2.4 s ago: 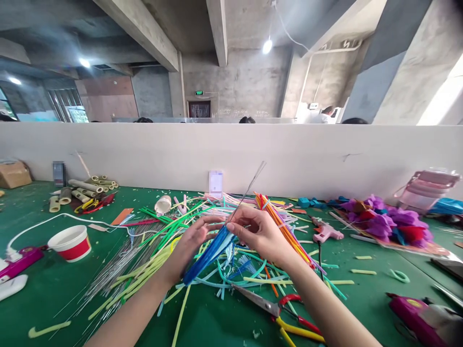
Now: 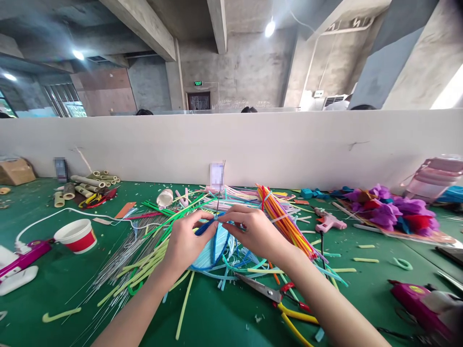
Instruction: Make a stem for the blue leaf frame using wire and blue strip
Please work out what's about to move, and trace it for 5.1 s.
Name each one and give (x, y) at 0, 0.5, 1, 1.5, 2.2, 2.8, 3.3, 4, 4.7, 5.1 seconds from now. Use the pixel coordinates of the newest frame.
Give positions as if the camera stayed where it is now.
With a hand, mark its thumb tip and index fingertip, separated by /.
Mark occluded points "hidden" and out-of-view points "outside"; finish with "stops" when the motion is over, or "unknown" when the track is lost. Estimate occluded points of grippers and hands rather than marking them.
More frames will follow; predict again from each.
blue leaf frame with wire stem: (211, 245) (216, 245) (218, 245) (218, 244) (217, 243) (220, 253) (217, 248) (217, 235) (214, 247) (222, 292)
light blue pipe cleaner strip: (217, 218) (217, 222) (217, 222) (222, 215) (222, 220) (225, 233) (220, 227) (220, 217) (220, 220) (227, 238)
left hand: (219, 222)/(216, 219) (216, 225)/(216, 222) (214, 226)/(213, 218) (228, 235)/(222, 215) (218, 224)/(219, 220) (219, 240)/(222, 237) (217, 226)/(215, 223) (226, 238)/(218, 204) (222, 223)/(222, 221) (224, 247)/(228, 244)
right hand: (225, 225)/(215, 223) (232, 221)/(226, 226) (230, 222)/(221, 224) (225, 221)/(222, 221) (228, 224)/(228, 227) (229, 227)/(229, 231) (221, 229)/(218, 229) (221, 222)/(218, 222) (228, 220)/(222, 218) (230, 233)/(227, 233)

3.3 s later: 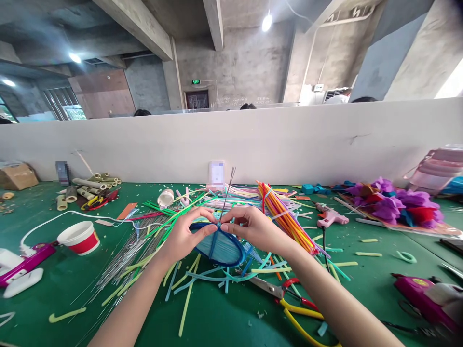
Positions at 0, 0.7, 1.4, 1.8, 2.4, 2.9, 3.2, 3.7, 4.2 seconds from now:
blue leaf frame with wire stem: (217, 246) (217, 233) (213, 245) (221, 289) (236, 217) (240, 243) (210, 265) (233, 208) (223, 246)
light blue pipe cleaner strip: (219, 225) (220, 215) (219, 218) (226, 236) (247, 190) (252, 197) (246, 205) (259, 187) (250, 193)
left hand: (217, 224)/(215, 222) (227, 236)/(217, 202) (221, 221)/(222, 219) (223, 244)/(227, 241) (253, 244)/(240, 188) (234, 205)/(238, 196) (238, 212)/(250, 214) (234, 215)/(242, 189) (239, 196)/(248, 203)
right hand: (221, 227)/(218, 227) (221, 220)/(218, 220) (227, 218)/(221, 216) (229, 231)/(225, 231) (248, 198)/(247, 202) (253, 197)/(253, 200) (248, 204)/(248, 206) (257, 181)/(258, 188) (252, 194)/(251, 195)

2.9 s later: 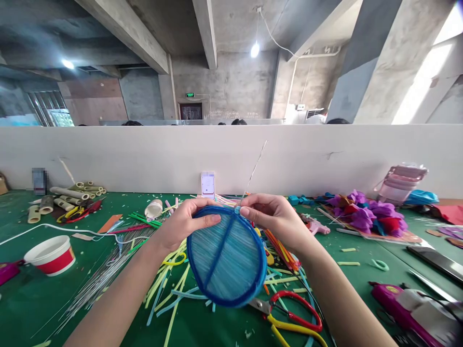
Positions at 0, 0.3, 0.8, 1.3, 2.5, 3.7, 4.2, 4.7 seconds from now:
blue leaf frame with wire stem: (226, 255) (196, 280) (221, 221) (210, 259) (205, 259) (236, 256) (241, 243) (245, 227)
light blue pipe cleaner strip: (238, 209) (232, 217) (244, 200) (236, 206) (239, 221) (248, 216) (249, 212) (250, 207)
left hand: (222, 217)/(225, 208) (225, 224)/(237, 226) (220, 228)/(229, 202) (226, 208)/(235, 215) (237, 219)/(251, 241) (225, 217)/(223, 229) unknown
right hand: (239, 209)/(239, 212) (234, 217)/(235, 219) (242, 194)/(244, 201) (238, 207)/(237, 208) (241, 222)/(243, 224) (242, 216)/(249, 221) (245, 209)/(252, 216) (246, 202)/(255, 212)

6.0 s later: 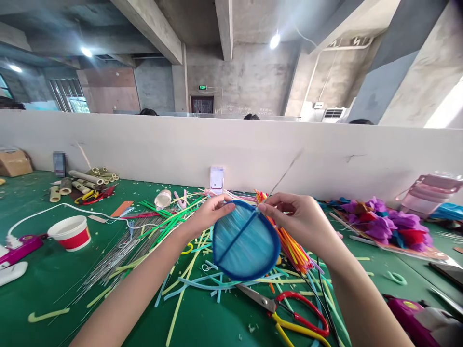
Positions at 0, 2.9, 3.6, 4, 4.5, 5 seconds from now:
blue leaf frame with wire stem: (245, 241) (209, 273) (232, 197) (243, 240) (239, 207) (247, 229)
light blue pipe cleaner strip: (258, 209) (249, 209) (260, 193) (269, 197) (293, 234) (267, 198)
right hand: (257, 204)/(261, 214) (254, 203)/(253, 210) (267, 189)/(266, 193) (270, 189)/(269, 195) (279, 179)/(275, 190) (267, 187)/(273, 205)

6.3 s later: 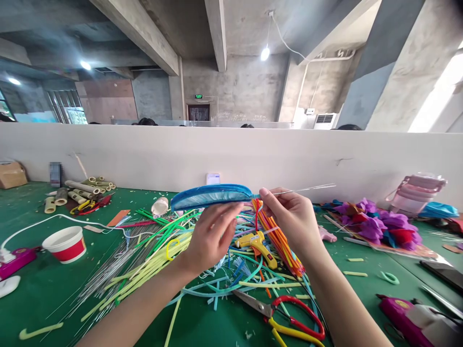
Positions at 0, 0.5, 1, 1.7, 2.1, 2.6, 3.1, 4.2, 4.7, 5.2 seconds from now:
blue leaf frame with wire stem: (213, 198) (236, 237) (250, 274) (236, 281) (210, 295) (233, 251) (231, 303) (241, 256) (257, 301) (243, 295)
light blue pipe cleaner strip: (255, 197) (251, 205) (249, 224) (244, 215) (238, 222) (241, 218) (233, 237) (245, 223) (242, 239) (237, 242)
left hand: (234, 225)/(243, 205) (251, 236)/(247, 199) (240, 238)/(254, 230) (233, 220)/(238, 219) (242, 227)/(245, 234) (244, 229)/(243, 217) (230, 244)/(234, 253) (235, 224)/(235, 211) (234, 213)/(251, 249) (253, 255)/(252, 249)
right hand: (259, 189)/(259, 203) (250, 197)/(259, 215) (243, 213)/(253, 225) (248, 211)/(245, 216) (243, 212)/(244, 220) (245, 211)/(244, 216) (234, 226)/(236, 235) (246, 214)/(249, 224) (238, 225)/(243, 234) (235, 234)/(241, 242)

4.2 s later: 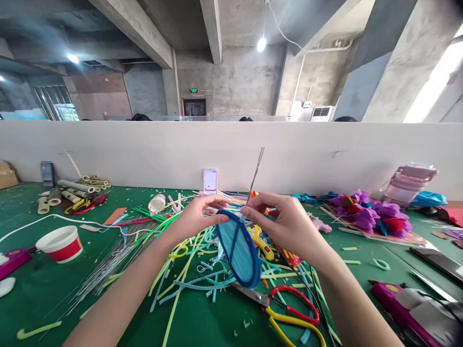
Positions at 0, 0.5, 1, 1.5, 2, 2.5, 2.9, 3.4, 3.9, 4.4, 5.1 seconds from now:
blue leaf frame with wire stem: (238, 249) (253, 292) (240, 287) (226, 242) (233, 261) (231, 260) (210, 276) (188, 275) (185, 258) (220, 229) (243, 274)
light blue pipe cleaner strip: (241, 216) (238, 232) (234, 236) (233, 223) (222, 240) (239, 224) (229, 221) (218, 227) (222, 218) (245, 209) (226, 237)
left hand: (231, 218)/(232, 205) (229, 207)/(248, 242) (250, 248)/(248, 242) (224, 240)/(221, 241) (242, 283)/(229, 229) (216, 236)/(215, 231) (208, 228)/(208, 223) (221, 259)/(244, 289) (202, 263)/(245, 272) (221, 264)/(234, 255) (213, 243)/(224, 235)
right hand: (242, 208)/(246, 217) (234, 218)/(239, 227) (232, 228)/(237, 236) (235, 212)/(240, 224) (221, 230)/(220, 235) (243, 222)/(243, 222) (233, 219)/(235, 217) (223, 223)/(224, 222) (223, 214)/(228, 218) (246, 203)/(248, 210) (224, 229)/(226, 234)

